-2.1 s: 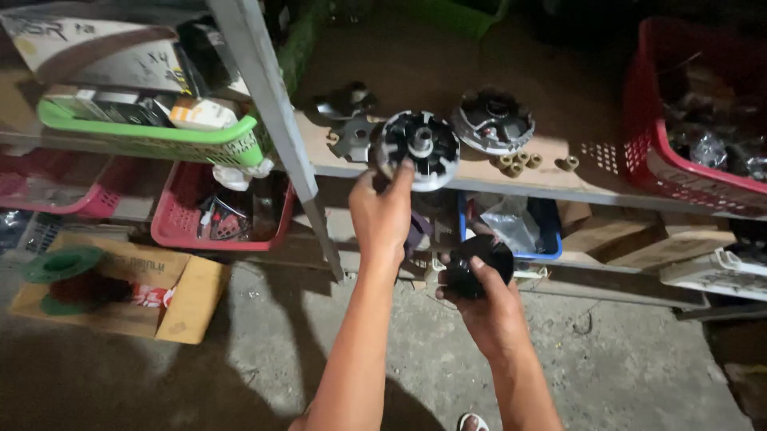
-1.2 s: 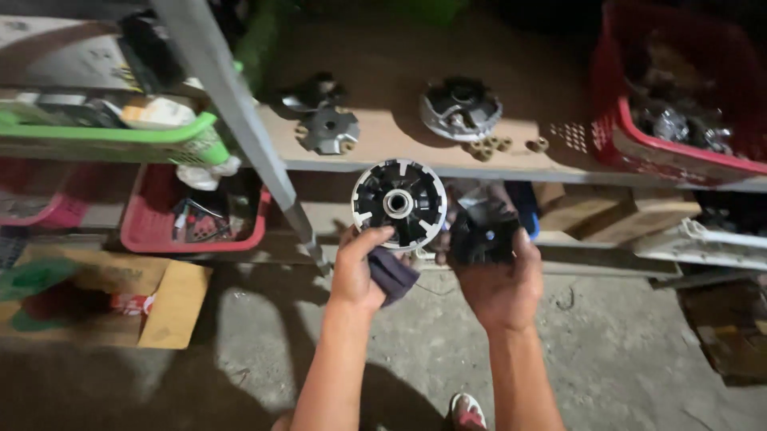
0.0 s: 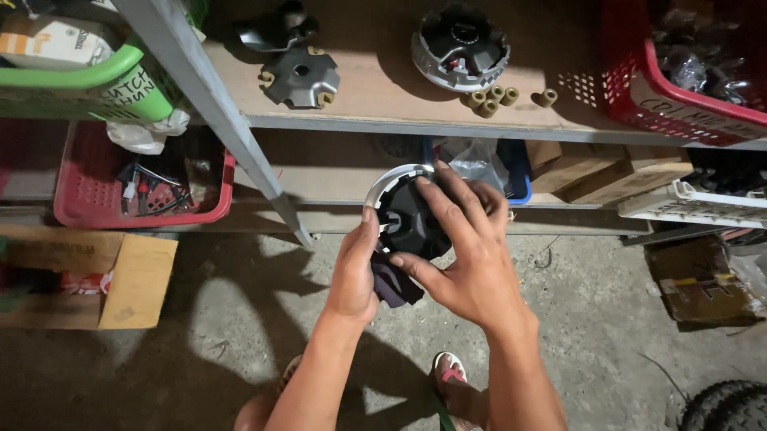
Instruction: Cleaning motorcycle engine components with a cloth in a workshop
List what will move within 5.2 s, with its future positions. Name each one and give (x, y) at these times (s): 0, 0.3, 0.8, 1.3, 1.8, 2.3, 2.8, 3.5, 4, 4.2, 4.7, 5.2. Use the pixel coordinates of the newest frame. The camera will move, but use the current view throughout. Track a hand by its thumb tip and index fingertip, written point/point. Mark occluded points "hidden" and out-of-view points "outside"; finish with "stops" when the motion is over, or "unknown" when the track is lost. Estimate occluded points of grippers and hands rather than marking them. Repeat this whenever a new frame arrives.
dark purple cloth: (395, 283) (403, 300) (392, 284) (387, 283) (393, 286) (387, 280) (388, 284) (386, 286) (391, 283) (389, 284) (391, 284) (369, 286)
left hand: (366, 214)/(406, 214) (365, 215)/(404, 213) (368, 215)/(404, 222) (353, 212)/(391, 213) (366, 218)/(385, 201) (363, 222)/(386, 213) (389, 238)/(394, 216) (397, 228)/(396, 220) (402, 227)/(400, 210) (405, 226)/(402, 203) (405, 231)/(399, 205) (397, 227)/(385, 190)
right hand: (392, 260)/(420, 186) (397, 262)/(416, 193) (401, 261)/(414, 198) (392, 253)/(418, 212) (390, 255)/(414, 213) (391, 254)/(416, 218) (389, 252)/(405, 194) (431, 228)/(440, 189) (435, 227)/(442, 190) (435, 228)/(445, 193) (427, 237)/(428, 212) (423, 238)/(429, 217)

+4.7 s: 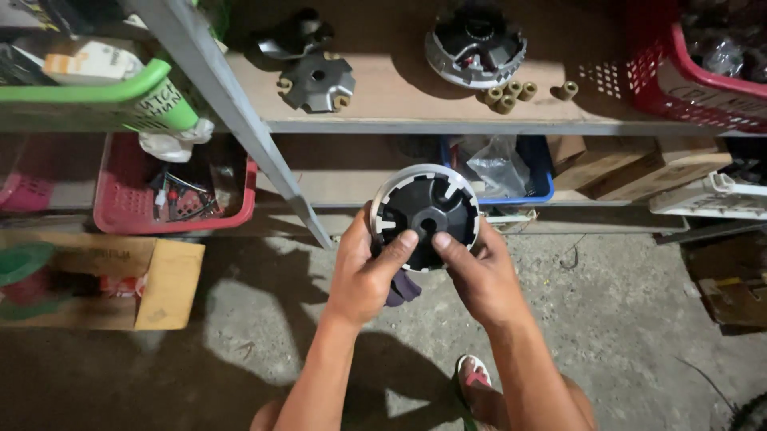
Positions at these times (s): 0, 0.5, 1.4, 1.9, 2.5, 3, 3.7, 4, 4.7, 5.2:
silver variator pulley: (424, 215) (429, 212) (430, 197) (414, 203) (407, 207) (410, 196) (406, 99) (409, 86) (413, 54) (411, 55)
black ramp plate: (427, 223) (426, 223) (427, 208) (416, 208) (410, 211) (408, 205) hidden hidden hidden hidden
silver variator pulley with black plate: (476, 47) (476, 47) (476, 47) (476, 47) (476, 47) (476, 47) (476, 47) (476, 47) (503, 18) (493, 24)
dark purple cloth: (403, 289) (381, 291) (375, 292) (381, 284) (380, 292) (377, 279) (365, 287) (367, 287) (411, 254) (394, 251)
left hand: (415, 235)/(409, 210) (407, 231)/(395, 195) (401, 219)/(392, 190) (400, 219)/(399, 214) (393, 210)/(389, 211) (393, 220)/(373, 194) (377, 206)/(366, 190) (378, 208)/(370, 193) (377, 209)/(375, 196) (379, 210)/(379, 199)
right hand: (438, 240)/(439, 215) (434, 242)/(440, 220) (430, 223)/(443, 199) (454, 205)/(430, 202) (429, 210)/(425, 202) (416, 219)/(425, 197) (422, 116)/(389, 88) (419, 118)/(401, 73) (396, 91)/(409, 40) (496, 60)/(513, 21)

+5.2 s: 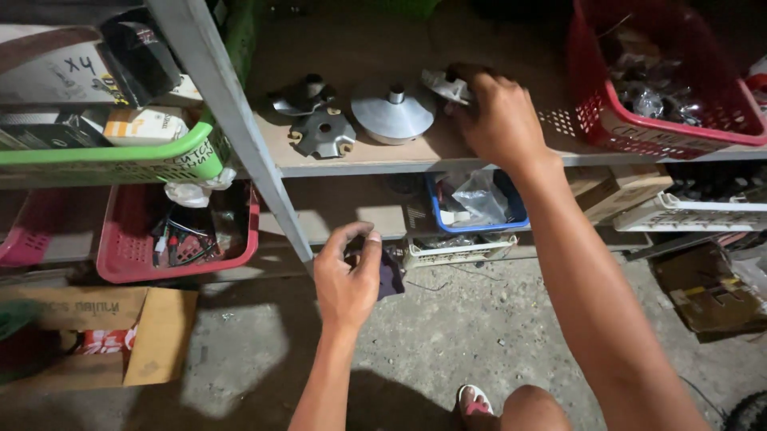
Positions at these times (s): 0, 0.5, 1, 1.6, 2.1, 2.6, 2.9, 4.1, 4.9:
silver variator pulley with black plate: (453, 87) (477, 72) (471, 75) (472, 80) (470, 79) (472, 79) (473, 72) (456, 78) (457, 87)
dark purple cloth: (388, 275) (404, 277) (396, 277) (402, 264) (374, 313) (377, 295) (377, 309) (371, 300) (378, 309)
right hand: (459, 111)/(469, 81) (501, 58)/(510, 32) (475, 61)/(470, 52) (479, 55)/(473, 59) (474, 71)/(472, 60) (475, 74)/(474, 63) (483, 64)/(486, 65) (485, 66)/(485, 65) (479, 67)/(486, 67)

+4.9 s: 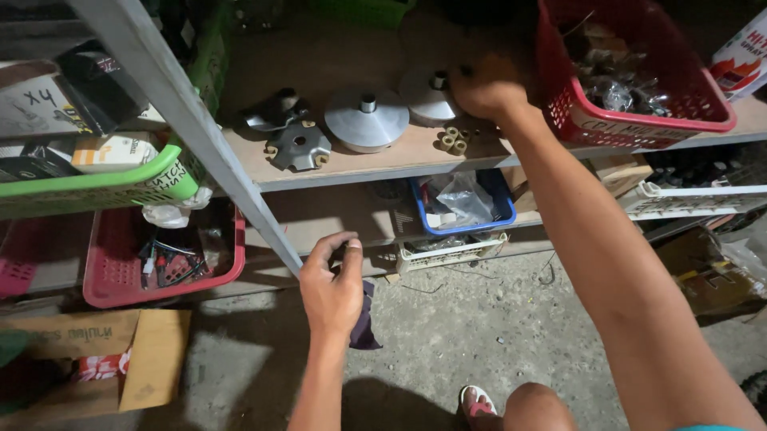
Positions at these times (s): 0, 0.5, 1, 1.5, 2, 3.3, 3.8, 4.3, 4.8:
dark purple cloth: (366, 317) (351, 301) (355, 307) (363, 295) (359, 333) (406, 299) (420, 276) (385, 315) (381, 316)
finned aluminum drive face: (387, 189) (387, 189) (387, 189) (370, 195) (342, 237) (334, 349) (370, 389) (342, 333) (370, 356)
left hand: (354, 247)/(354, 239) (335, 246)/(338, 238) (340, 244)/(344, 236) (355, 241)/(358, 234) (360, 255)/(355, 254) (340, 258)/(338, 244) (370, 260)/(356, 245) (310, 274)/(321, 247) (321, 285)/(335, 239)
right hand: (453, 72)/(461, 71) (409, 211)/(405, 211) (391, 220)/(393, 200) (391, 219)/(389, 211) (374, 247)/(383, 243) (460, 252)/(437, 247) (432, 265)/(423, 249) (373, 318)/(369, 298) (362, 351)/(360, 297)

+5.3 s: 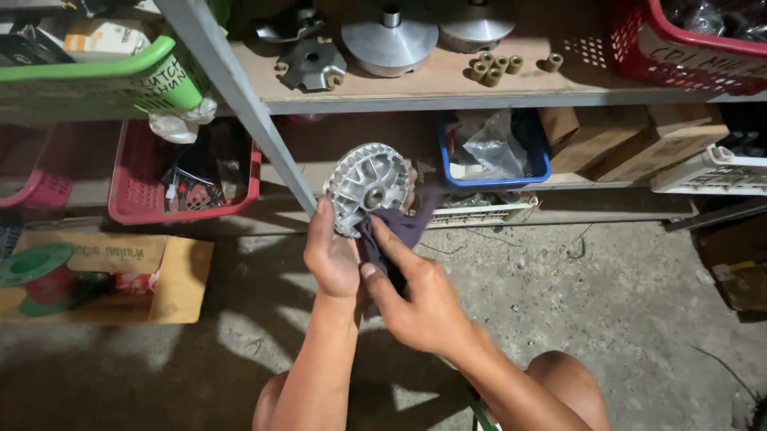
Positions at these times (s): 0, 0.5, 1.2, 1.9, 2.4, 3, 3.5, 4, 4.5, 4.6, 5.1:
dark purple cloth: (393, 243) (410, 250) (432, 245) (413, 250) (407, 238) (404, 289) (415, 273) (441, 270) (441, 257) (441, 263) (451, 264)
finned aluminum drive face: (368, 189) (367, 192) (382, 195) (373, 199) (374, 204) (379, 209) (389, 209) (370, 205) (398, 218) stops
left hand: (325, 202)/(360, 170) (313, 189)/(350, 157) (332, 184)/(360, 153) (325, 199)/(368, 143) (326, 206)/(364, 142) (335, 212)/(374, 151) (349, 211)/(396, 154) (323, 196)/(374, 151) (363, 213)/(412, 163) stops
right hand: (376, 277)/(376, 227) (408, 247)/(403, 235) (428, 219)/(445, 202) (442, 227)/(440, 233) (392, 254)/(394, 227) (401, 241)/(430, 219) (414, 238)/(416, 227) (435, 223)/(435, 213) (435, 215)/(438, 207) (434, 218)/(441, 204) (427, 221)/(447, 204)

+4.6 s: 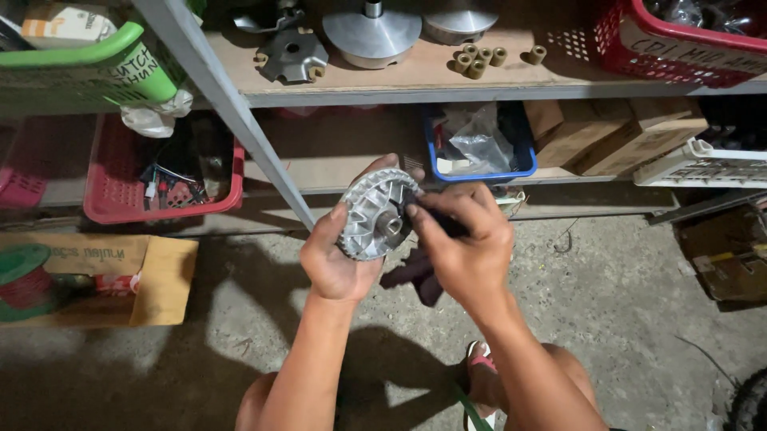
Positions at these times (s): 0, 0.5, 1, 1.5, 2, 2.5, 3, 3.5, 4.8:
dark purple cloth: (423, 257) (434, 259) (430, 257) (427, 253) (433, 258) (425, 249) (435, 259) (429, 229) (429, 235)
finned aluminum drive face: (379, 214) (380, 214) (381, 213) (387, 211) (396, 222) (389, 218) (390, 218) (398, 218) (404, 221)
left hand: (341, 212)/(391, 158) (342, 208)/(394, 161) (348, 191)/(384, 162) (362, 192)/(398, 163) (381, 205)/(409, 176) (367, 191)/(402, 171) (360, 191)/(390, 177) (382, 192)/(411, 171) (393, 199)/(421, 175)
right hand: (415, 213)/(421, 198) (409, 216)/(428, 198) (423, 208)/(415, 195) (413, 198)/(416, 189) (412, 211)/(428, 188) (425, 199)/(420, 189) (417, 200)/(426, 190) (416, 196)/(422, 181) (433, 186)/(439, 179)

